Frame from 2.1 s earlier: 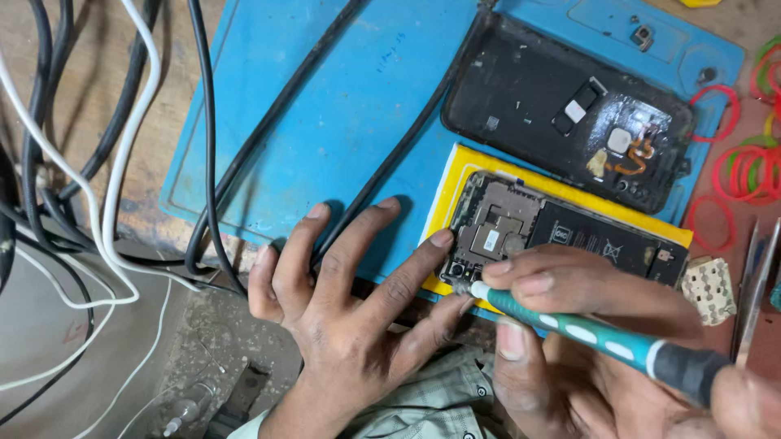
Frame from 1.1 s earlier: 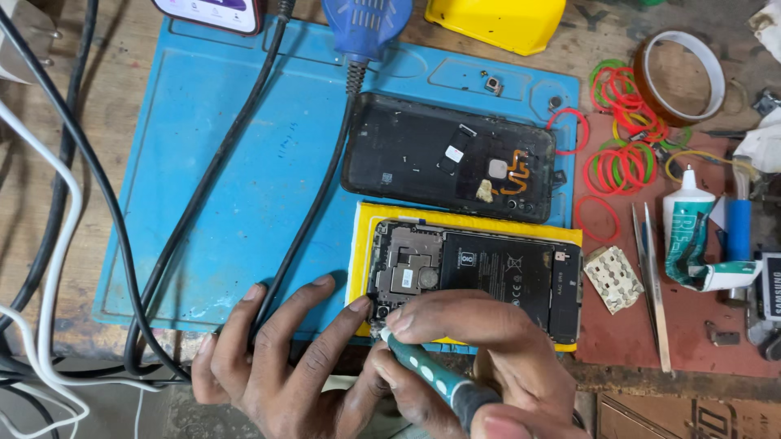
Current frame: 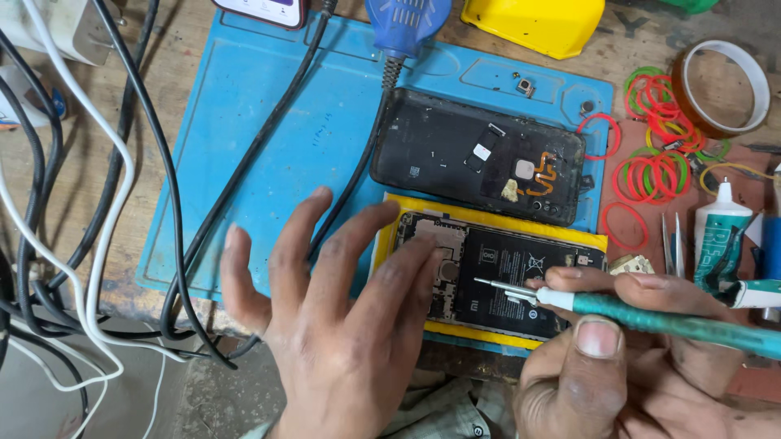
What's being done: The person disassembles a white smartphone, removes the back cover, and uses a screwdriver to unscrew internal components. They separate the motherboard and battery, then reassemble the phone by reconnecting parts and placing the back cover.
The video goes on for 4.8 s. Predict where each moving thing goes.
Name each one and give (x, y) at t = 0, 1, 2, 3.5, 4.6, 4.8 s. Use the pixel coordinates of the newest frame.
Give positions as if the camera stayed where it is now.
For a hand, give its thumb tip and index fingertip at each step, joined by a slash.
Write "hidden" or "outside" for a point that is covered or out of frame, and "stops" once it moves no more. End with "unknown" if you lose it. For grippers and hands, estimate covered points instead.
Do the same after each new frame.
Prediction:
teal precision screwdriver: (647, 320) (580, 270) (532, 228) (567, 239) (600, 243) (595, 219)
left hand: (422, 262)/(419, 242) (442, 335)/(404, 274) (453, 335)/(424, 275) (451, 333)/(426, 273) stops
right hand: (607, 336)/(630, 299) (526, 290)/(686, 256) (513, 266)/(614, 204) (509, 252)/(573, 211) (539, 256)/(689, 221) (542, 238)/(635, 193)

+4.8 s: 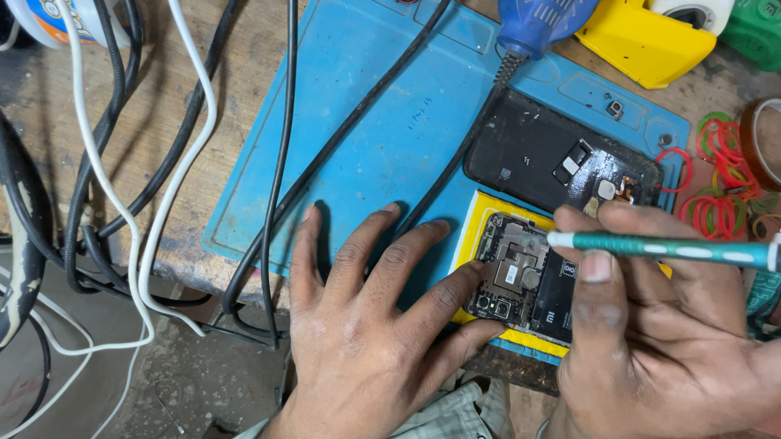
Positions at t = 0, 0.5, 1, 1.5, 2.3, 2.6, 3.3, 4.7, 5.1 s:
teal precision screwdriver: (665, 249) (649, 223) (629, 184) (431, 275) (653, 275) (657, 200) (623, 183) (652, 186) (649, 186)
left hand: (493, 337)/(473, 275) (494, 336)/(474, 274) (494, 334)/(477, 276) (492, 329)/(474, 271) (495, 336)/(463, 248) (497, 275)/(490, 234) (484, 263)/(477, 254) (492, 190)/(458, 178) (457, 218)/(460, 202)
right hand: (604, 259)/(710, 230) (600, 235)/(665, 212) (599, 222)/(670, 172) (534, 260)/(549, 202) (566, 236)/(619, 193) (606, 235)/(776, 210) (602, 214)/outside (608, 216)/(755, 202) (601, 199)/outside

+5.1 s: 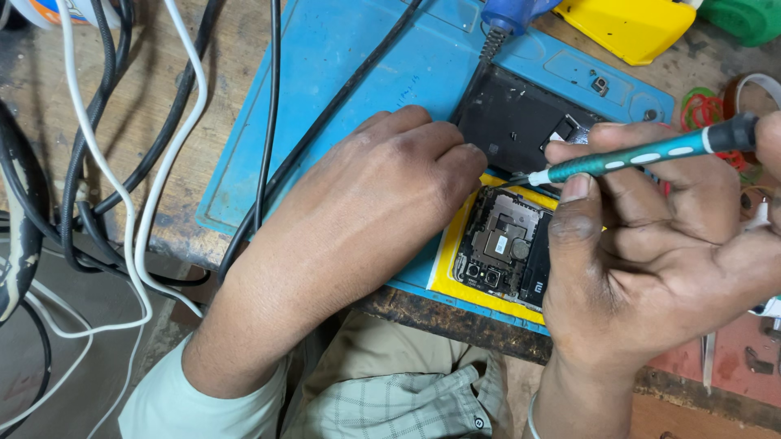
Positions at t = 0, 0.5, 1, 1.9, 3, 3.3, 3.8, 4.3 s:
teal precision screwdriver: (632, 156) (619, 152) (620, 149) (639, 151) (634, 137) (639, 134) (651, 145) (711, 177)
left hand: (448, 197)/(451, 181) (467, 164)/(460, 161) (481, 148)/(480, 144) (470, 165)/(475, 168) (478, 185)/(475, 188) (476, 186)/(475, 193) (475, 184)/(478, 187) (521, 128)/(541, 116)
right hand: (587, 172)/(764, 144) (594, 172)/(758, 130) (590, 170)/(739, 120) (591, 181)/(632, 160) (582, 169)/(651, 136) (576, 168)/(593, 176) (613, 171)/(626, 152) (663, 204)/(669, 181)

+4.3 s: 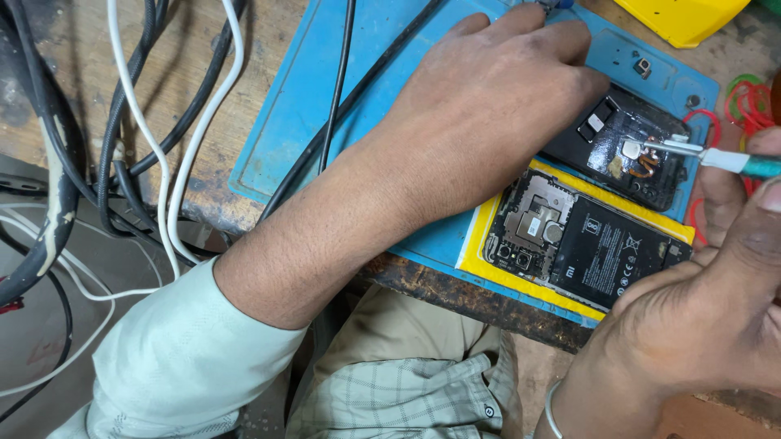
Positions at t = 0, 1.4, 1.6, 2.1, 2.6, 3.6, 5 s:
teal precision screwdriver: (759, 166) (730, 292) (708, 310) (707, 308) (719, 280) (620, 279) (711, 223)
black and silver motherboard cover: (530, 224) (530, 224) (530, 224) (528, 238) (535, 235) (522, 235) (468, 175)
left hand: (557, 110)/(578, 98) (486, 314)/(550, 197) (488, 311)/(549, 194) (502, 307)/(558, 196) (497, 302)/(559, 177) (534, 310)/(474, 235) (487, 354)/(469, 336)
right hand: (703, 193)/(711, 170) (687, 275)/(687, 300) (645, 298)/(678, 297) (652, 298)/(675, 292) (664, 270)/(670, 270) (596, 297)/(614, 277) (688, 264)/(727, 236)

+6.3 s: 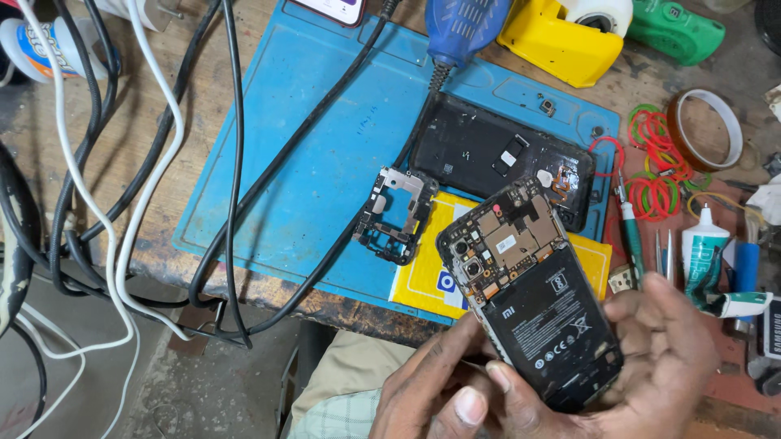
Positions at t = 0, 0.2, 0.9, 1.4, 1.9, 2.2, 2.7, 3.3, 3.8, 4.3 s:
white smartphone: (530, 296) (481, 306) (500, 338) (507, 347) (499, 312) (598, 313) (457, 267) (459, 284) (479, 315) (483, 319)
black Mi phone battery: (544, 320) (492, 330) (497, 365) (502, 377) (574, 362) (616, 354) (617, 305) (555, 301) (566, 292) (566, 292)
left hand: (463, 386)/(480, 311) (432, 342)/(508, 284) (437, 357)/(507, 322) (445, 356)/(526, 327) (504, 372)/(531, 290) (615, 391)/(589, 244) (370, 246)/(490, 237) (387, 267)/(501, 257) (412, 298)/(517, 292) (413, 304)/(518, 305)
right hand: (512, 368)/(657, 294) (531, 359)/(585, 291) (658, 394)/(681, 363) (635, 353)/(677, 346) (676, 394)/(633, 311) (653, 367)/(634, 277) (627, 314)/(698, 249) (561, 292)/(631, 226) (656, 387)/(672, 283) (668, 422)/(673, 295)

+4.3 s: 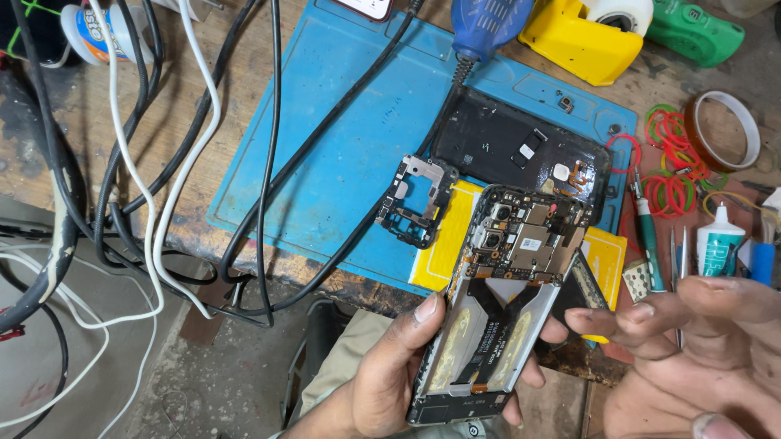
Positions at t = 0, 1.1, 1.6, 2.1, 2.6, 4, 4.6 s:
white smartphone: (498, 305) (522, 339) (512, 329) (441, 281) (496, 268) (507, 215) (471, 212)
left hand: (428, 292)/(530, 299) (469, 343)/(542, 306) (456, 329)/(546, 302) (403, 340)/(458, 227) (503, 378)/(452, 191) (570, 307)/(463, 157) (514, 306)/(440, 161)
right hand: (679, 418)/(686, 290) (705, 347)/(650, 271) (732, 344)/(628, 317) (473, 418)/(503, 367) (544, 403)/(539, 332) (580, 367)/(577, 311) (539, 395)/(540, 349)

